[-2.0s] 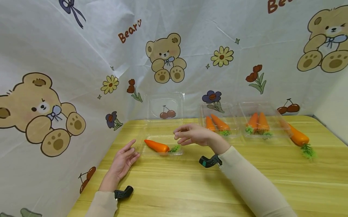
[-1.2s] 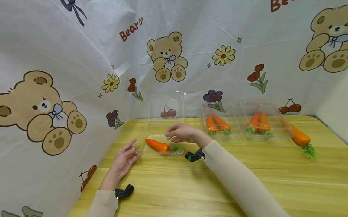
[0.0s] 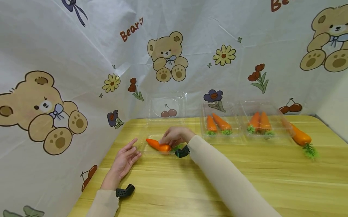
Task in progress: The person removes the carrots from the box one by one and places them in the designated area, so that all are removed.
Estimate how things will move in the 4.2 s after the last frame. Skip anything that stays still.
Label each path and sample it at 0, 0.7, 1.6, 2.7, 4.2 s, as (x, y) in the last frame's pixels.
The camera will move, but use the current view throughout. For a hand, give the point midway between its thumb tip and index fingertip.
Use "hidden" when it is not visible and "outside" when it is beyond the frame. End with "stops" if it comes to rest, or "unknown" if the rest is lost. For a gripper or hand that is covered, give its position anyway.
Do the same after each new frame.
orange toy carrot: (160, 146) (159, 146) (158, 143) (160, 136) (184, 135)
right hand: (162, 144) (162, 148) (162, 146) (161, 138) (187, 137)

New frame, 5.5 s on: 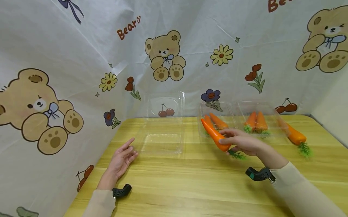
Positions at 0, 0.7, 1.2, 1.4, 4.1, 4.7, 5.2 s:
orange toy carrot: (217, 137) (238, 137) (253, 135) (259, 134) (308, 133) stops
right hand: (220, 139) (242, 137) (258, 136) (264, 135) (323, 138) (322, 138) (320, 138)

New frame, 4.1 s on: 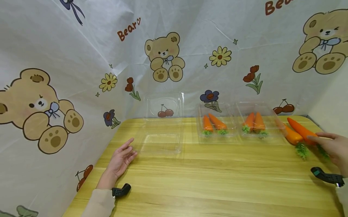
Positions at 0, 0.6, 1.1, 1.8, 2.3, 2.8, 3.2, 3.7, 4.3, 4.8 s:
right hand: (319, 138) (318, 138) (316, 138) (319, 134) (305, 122) (281, 121) (264, 122) (245, 128) (222, 138) (207, 143)

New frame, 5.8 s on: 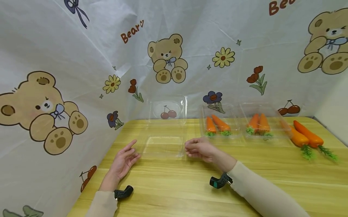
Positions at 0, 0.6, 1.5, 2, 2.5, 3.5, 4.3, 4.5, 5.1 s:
open clear plastic box: (165, 137) (161, 140) (154, 145) (147, 146) (141, 145) (137, 145) stops
left hand: (136, 145) (132, 148) (123, 152) (115, 155) (109, 155) (102, 158) (96, 157) (95, 156) (112, 145)
right hand: (187, 147) (183, 150) (174, 153) (168, 154) (160, 153) (155, 152) (161, 152) (168, 152) (183, 153)

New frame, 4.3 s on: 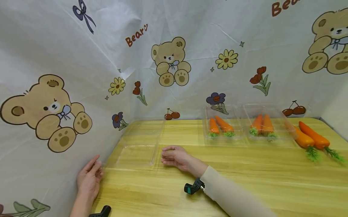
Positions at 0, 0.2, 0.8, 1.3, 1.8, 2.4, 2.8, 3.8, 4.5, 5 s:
left hand: (101, 157) (100, 155) (116, 145) (128, 141) (150, 135) (179, 135) (192, 137) (205, 132) (207, 131) (203, 132)
right hand: (164, 153) (171, 153) (186, 154) (196, 155) (208, 154) (219, 147) (223, 144) (225, 139) (224, 138) (222, 142)

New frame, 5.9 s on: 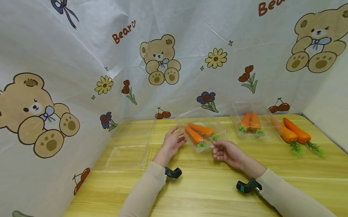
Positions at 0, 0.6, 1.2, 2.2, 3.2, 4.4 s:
closed clear box with two carrots: (201, 131) (198, 133) (196, 133) (195, 133) (197, 136) (197, 139)
left hand: (183, 128) (178, 129) (177, 132) (175, 134) (174, 142) (172, 143)
right hand: (215, 146) (217, 144) (217, 143) (218, 142) (225, 142) (228, 155)

